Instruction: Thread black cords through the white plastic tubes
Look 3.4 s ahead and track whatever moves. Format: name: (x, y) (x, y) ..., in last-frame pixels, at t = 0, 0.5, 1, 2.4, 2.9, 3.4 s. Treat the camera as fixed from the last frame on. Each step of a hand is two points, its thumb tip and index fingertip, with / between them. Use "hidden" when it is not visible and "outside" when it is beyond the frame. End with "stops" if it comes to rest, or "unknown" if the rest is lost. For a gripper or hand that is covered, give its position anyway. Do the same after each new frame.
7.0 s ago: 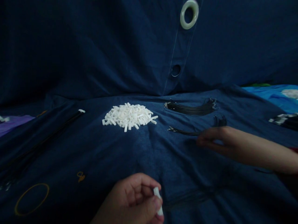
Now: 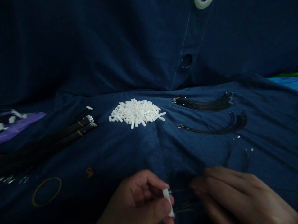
white plastic connector tube: (169, 202) (171, 206) (173, 208) (168, 199) stops
black cord with metal tips: hidden hidden hidden (223, 129) (229, 176) (228, 176)
left hand: (178, 197)/(168, 193) (178, 201)/(171, 194) (178, 206)/(173, 200) (176, 197)/(169, 189) (175, 197)/(168, 189) (174, 195)/(168, 186)

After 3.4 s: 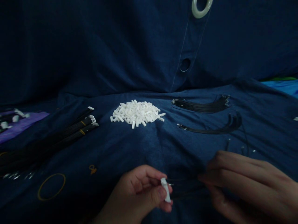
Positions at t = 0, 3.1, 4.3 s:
white plastic connector tube: (166, 190) (168, 195) (173, 192)
left hand: (173, 187)/(167, 180) (176, 193)/(170, 188) (171, 201)/(167, 173)
right hand: (209, 183)/(199, 184) (201, 185)/(191, 188) unknown

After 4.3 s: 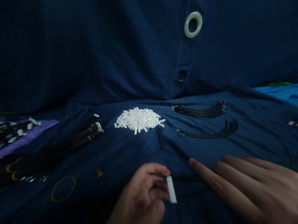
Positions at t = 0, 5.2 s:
white plastic connector tube: (171, 189) (165, 187)
left hand: (170, 196)/(166, 174) (172, 172)/(168, 167)

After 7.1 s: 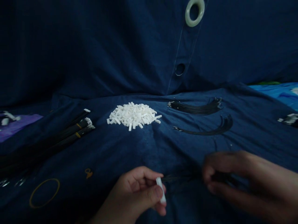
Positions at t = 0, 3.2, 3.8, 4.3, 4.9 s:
left hand: (168, 185)/(165, 181) (170, 192)/(164, 183) (167, 181)/(161, 170) (172, 191)/(162, 186) (172, 191)/(162, 185)
right hand: (211, 178)/(206, 184) (189, 194)/(183, 202) (186, 195)/(175, 192) (234, 165)/(227, 168) (195, 130)/(196, 132)

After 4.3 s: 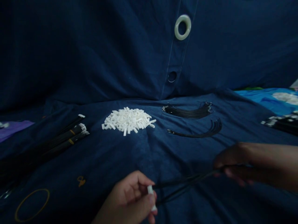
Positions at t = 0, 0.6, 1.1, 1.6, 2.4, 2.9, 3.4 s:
white plastic connector tube: (152, 198) (152, 198) (152, 191) (149, 186) (149, 187) stops
black cord with metal tips: hidden (200, 136) (217, 137) (206, 175) hidden hidden (193, 164)
left hand: (163, 195)/(154, 191) (164, 195)/(154, 190) (160, 186)/(155, 182) (155, 179)/(152, 176) (155, 178)/(152, 173) (156, 182)/(152, 177) (156, 187)/(151, 180)
right hand: (219, 167)/(214, 170) (187, 134)/(188, 135) (200, 135)/(195, 134) (193, 201)/(180, 185) unknown

